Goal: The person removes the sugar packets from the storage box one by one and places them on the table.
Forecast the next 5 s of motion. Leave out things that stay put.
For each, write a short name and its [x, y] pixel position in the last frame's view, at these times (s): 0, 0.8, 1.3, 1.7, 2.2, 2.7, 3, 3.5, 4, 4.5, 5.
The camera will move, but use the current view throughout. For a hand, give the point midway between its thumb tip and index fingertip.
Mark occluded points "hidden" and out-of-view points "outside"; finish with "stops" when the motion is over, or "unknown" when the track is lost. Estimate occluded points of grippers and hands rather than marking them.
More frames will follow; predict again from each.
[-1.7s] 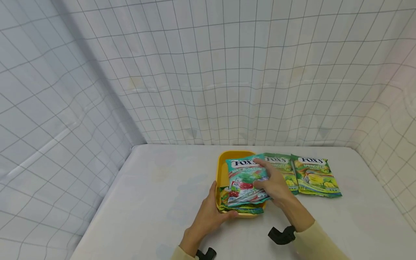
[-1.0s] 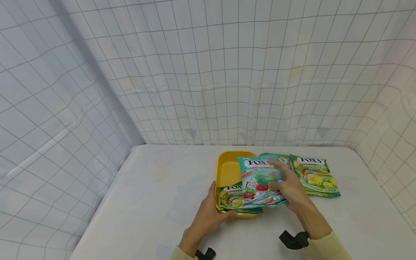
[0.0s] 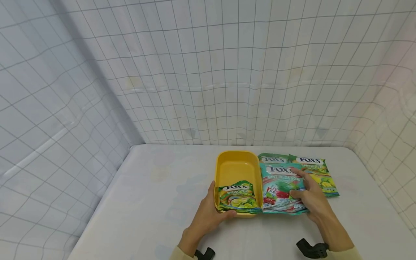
teal Fox's Mint Blossom candy packet: [284, 188] [284, 201] [283, 206] stops
right hand: [283, 179] [283, 191] [282, 197] [281, 198] [280, 200] [286, 196] [287, 192] [283, 187] [275, 181] [263, 178] [252, 173]

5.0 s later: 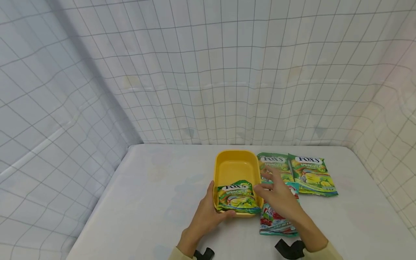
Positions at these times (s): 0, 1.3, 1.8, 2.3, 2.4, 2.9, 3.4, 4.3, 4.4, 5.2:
green Fox's Spring Tea candy packet: [237, 197] [237, 197] [237, 198] [236, 198] [236, 197] [234, 192] [234, 192] [234, 190] [235, 189] [241, 183]
right hand: [251, 173] [239, 173] [235, 178] [233, 181] [233, 181] [237, 181] [234, 183] [229, 181] [230, 180] [239, 175]

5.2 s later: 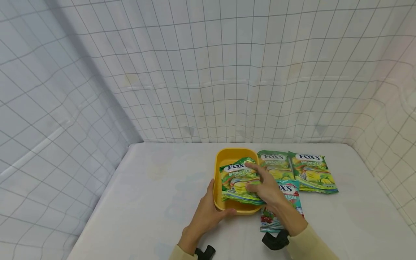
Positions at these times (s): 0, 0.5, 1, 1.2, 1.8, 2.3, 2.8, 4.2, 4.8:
green Fox's Spring Tea candy packet: [242, 181] [254, 181] [266, 184] [271, 185] [287, 187] [302, 189] [316, 193] [324, 207] [324, 208]
right hand: [239, 173] [251, 172] [264, 174] [268, 175] [285, 175] [299, 176] [311, 181] [318, 197] [316, 198]

